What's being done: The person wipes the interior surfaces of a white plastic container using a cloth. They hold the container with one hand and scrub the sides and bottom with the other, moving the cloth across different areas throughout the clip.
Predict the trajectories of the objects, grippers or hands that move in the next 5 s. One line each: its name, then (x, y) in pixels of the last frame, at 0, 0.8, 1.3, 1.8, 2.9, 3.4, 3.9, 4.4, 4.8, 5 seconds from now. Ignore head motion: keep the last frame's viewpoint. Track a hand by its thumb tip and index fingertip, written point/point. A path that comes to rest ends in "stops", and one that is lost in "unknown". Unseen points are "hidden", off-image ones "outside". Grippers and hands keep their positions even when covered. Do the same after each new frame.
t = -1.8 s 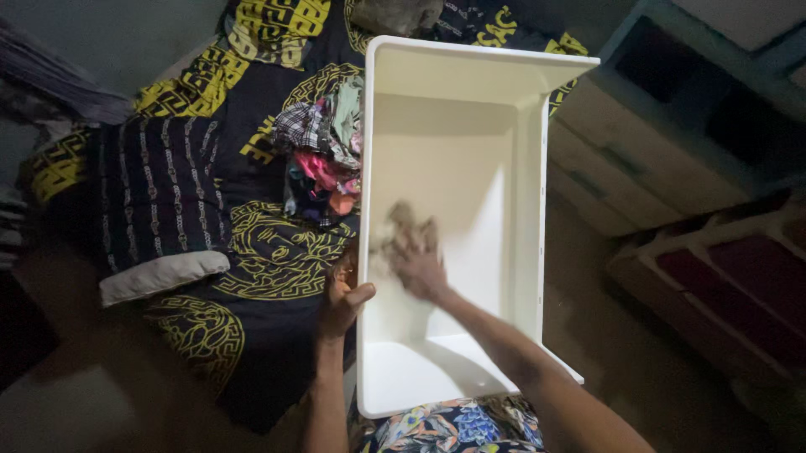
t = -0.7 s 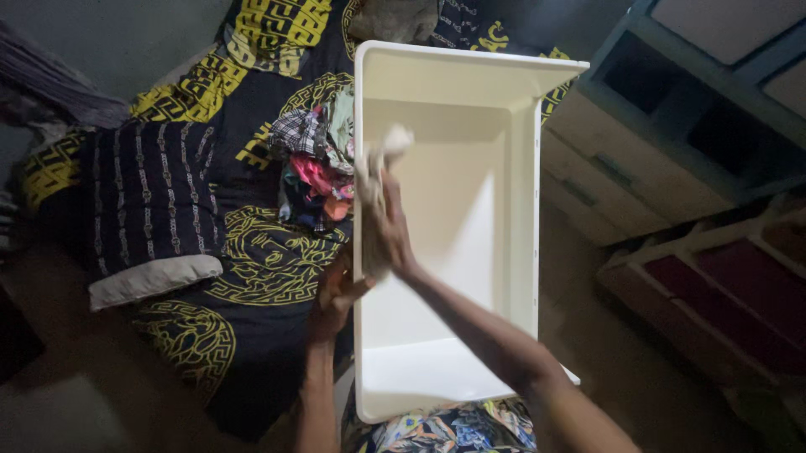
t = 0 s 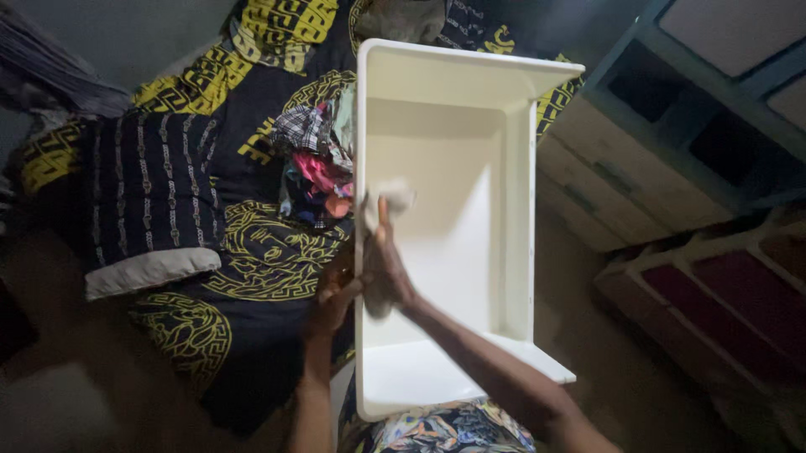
white plastic container: (446, 226) (410, 215) (392, 186) (401, 233) (451, 254) (464, 256) (461, 259) (468, 265) (469, 260) (478, 266)
beige cleaning cloth: (379, 245) (373, 132) (366, 202) (372, 328) (341, 269) (338, 223) (359, 301) (367, 217) (368, 230) (372, 223)
left hand: (370, 278)/(369, 244) (410, 273)/(393, 268) (288, 203)/(295, 203) (320, 206)/(296, 176) (347, 287)/(333, 249) (336, 283)/(328, 256) (335, 291)/(323, 250) (340, 294)/(335, 244) (339, 292)/(334, 246) (345, 290)/(341, 242)
right hand: (376, 232)/(379, 201) (349, 148)/(360, 113) (378, 243)/(365, 213) (380, 359)/(344, 333) (341, 274)/(334, 252) (335, 271)/(336, 220) (344, 329)/(333, 282) (329, 219)/(340, 192) (346, 239)/(326, 187) (335, 222)/(331, 189)

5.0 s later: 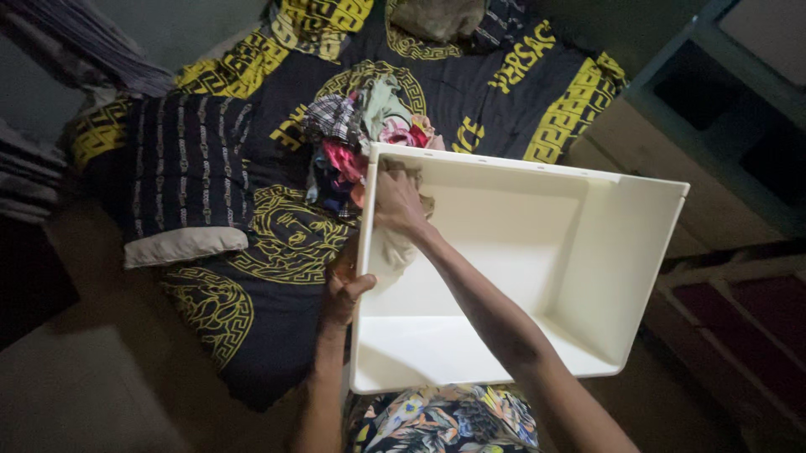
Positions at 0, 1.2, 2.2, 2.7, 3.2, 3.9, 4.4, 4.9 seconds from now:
white plastic container: (506, 267) (498, 263) (498, 258) (498, 258) (495, 261) (485, 259) (487, 261) (491, 262)
beige cleaning cloth: (399, 214) (395, 233) (432, 293) (429, 285) (397, 219) (491, 219) (374, 250) (365, 218)
left hand: (368, 280)/(367, 232) (357, 284)/(356, 243) (359, 273)/(358, 237) (365, 266)/(365, 235) (364, 273)/(365, 235) (352, 278)/(349, 244) (346, 277)/(342, 247) (346, 273)/(344, 244)
right hand: (363, 210)/(361, 177) (368, 232)/(365, 204) (413, 322)/(398, 317) (422, 273)/(408, 267) (380, 219)/(366, 188) (491, 199)/(513, 187) (373, 265)/(360, 234) (362, 223)/(372, 201)

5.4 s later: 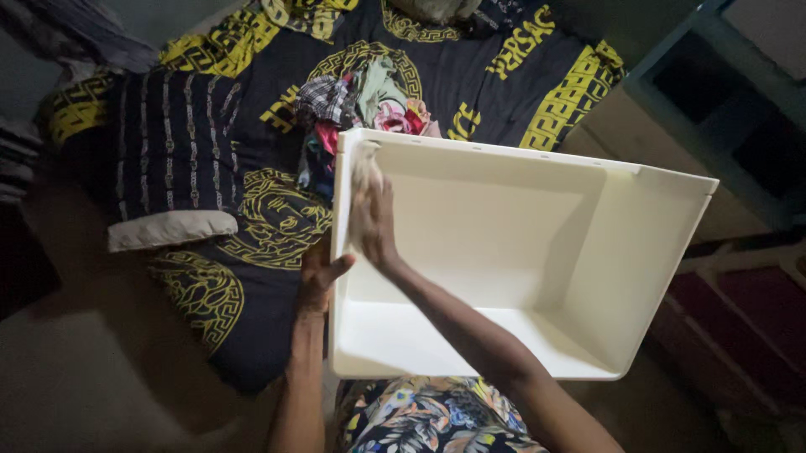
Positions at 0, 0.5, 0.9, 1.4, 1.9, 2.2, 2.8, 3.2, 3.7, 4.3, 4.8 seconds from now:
white plastic container: (500, 258) (479, 244) (499, 258) (484, 245) (490, 252) (488, 251) (479, 238) (469, 235) (485, 243) (485, 245) (485, 239)
beige cleaning cloth: (365, 191) (349, 307) (372, 173) (357, 305) (401, 190) (421, 173) (397, 223) (506, 204) (376, 197) (378, 274) (454, 274)
left hand: (351, 264)/(345, 228) (348, 247)/(335, 218) (363, 264)/(357, 226) (346, 261)/(341, 235) (361, 257)/(357, 228) (356, 259)/(355, 232) (350, 255)/(349, 232) (337, 263)/(332, 236) (350, 263)/(347, 228) (346, 260)/(345, 238) (340, 264)/(339, 234)
right hand: (358, 206)/(365, 178) (353, 317)/(347, 279) (365, 197)/(367, 168) (356, 315)/(353, 295) (393, 216)/(399, 197) (407, 195)/(413, 170) (383, 259)/(381, 252) (490, 211)/(495, 201) (366, 209)/(368, 172) (366, 289)/(349, 265) (434, 291)/(435, 279)

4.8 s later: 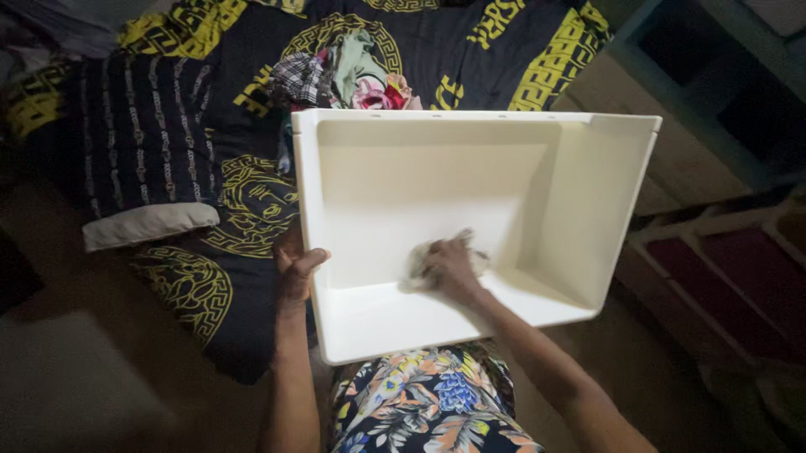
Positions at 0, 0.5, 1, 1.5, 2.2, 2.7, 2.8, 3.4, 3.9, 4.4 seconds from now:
white plastic container: (469, 226) (459, 219) (451, 221) (443, 219) (448, 223) (453, 226) (456, 222) (439, 210) (448, 214) (439, 212)
beige cleaning cloth: (441, 263) (389, 203) (506, 139) (511, 191) (503, 252) (422, 277) (426, 289) (617, 345) (428, 266) (497, 235)
left hand: (322, 257)/(320, 227) (329, 250)/(328, 220) (321, 261)/(314, 228) (317, 265)/(309, 230) (322, 262)/(315, 227) (332, 249)/(324, 215) (332, 245)/(324, 222) (328, 238)/(329, 219) (328, 256)/(322, 226) (317, 258)/(313, 241)
right hand: (421, 280)/(422, 269) (387, 226)/(386, 197) (496, 147)/(504, 131) (502, 198)/(516, 182) (494, 243)/(506, 249) (418, 280)/(428, 280) (424, 293)/(428, 289) (596, 327)/(600, 314) (421, 296)/(413, 290) (470, 249)/(480, 246)

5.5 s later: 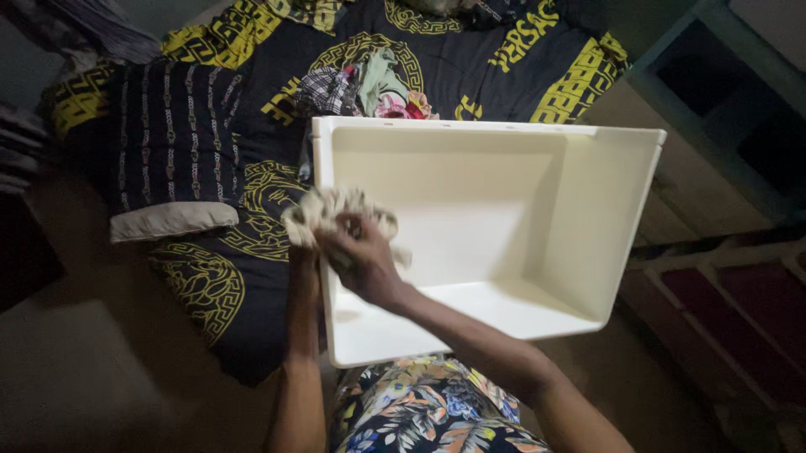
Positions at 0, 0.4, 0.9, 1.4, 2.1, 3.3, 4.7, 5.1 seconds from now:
beige cleaning cloth: (338, 223) (351, 185) (364, 204) (364, 266) (368, 246) (391, 226) (489, 253) (482, 238)
left hand: (330, 240)/(328, 218) (330, 244)/(324, 220) (348, 251)/(336, 219) (337, 255)/(333, 227) (343, 260)/(339, 226) (343, 263)/(343, 237) (347, 250)/(340, 216) (351, 250)/(351, 233)
right hand: (322, 255)/(318, 233) (341, 207)/(342, 182) (351, 201)/(353, 178) (347, 251)/(347, 253) (350, 187)/(349, 179) (341, 179)/(344, 169) (457, 269)/(464, 271) (444, 222)/(465, 209)

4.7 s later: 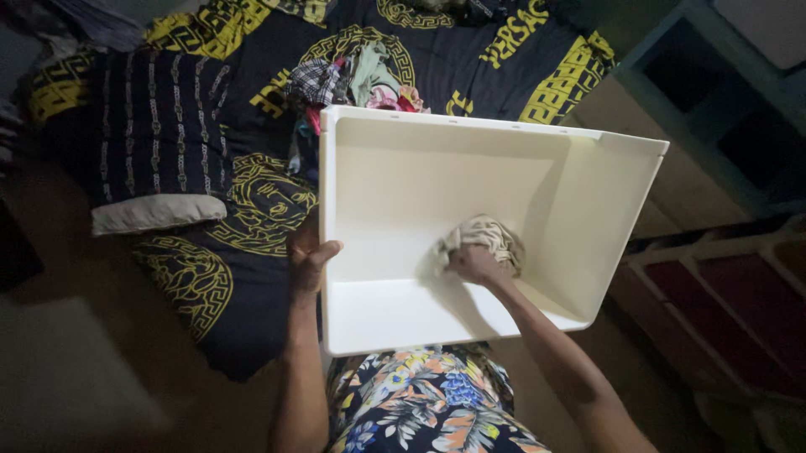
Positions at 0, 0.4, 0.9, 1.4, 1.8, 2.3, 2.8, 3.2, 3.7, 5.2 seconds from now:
white plastic container: (476, 229) (471, 228) (482, 234) (476, 230) (477, 234) (454, 228) (411, 227) (396, 229) (400, 231) (392, 227)
beige cleaning cloth: (480, 245) (472, 231) (410, 169) (445, 158) (418, 152) (536, 158) (507, 151) (484, 145) (513, 127) (483, 208)
left hand: (339, 243)/(332, 209) (342, 243)/(343, 226) (346, 250)/(345, 215) (343, 238)/(341, 218) (344, 251)/(342, 216) (313, 241)/(314, 224) (410, 113)/(402, 77) (410, 112)/(415, 106) (415, 128)/(430, 115) (439, 133)/(397, 127)
right hand: (448, 262)/(455, 264) (435, 215)/(455, 201) (373, 172)/(362, 138) (429, 164)/(433, 132) (388, 137)/(394, 99) (522, 141)/(538, 115) (487, 133)/(505, 106) (434, 125)/(437, 100) (512, 118)/(540, 84) (476, 188)/(517, 175)

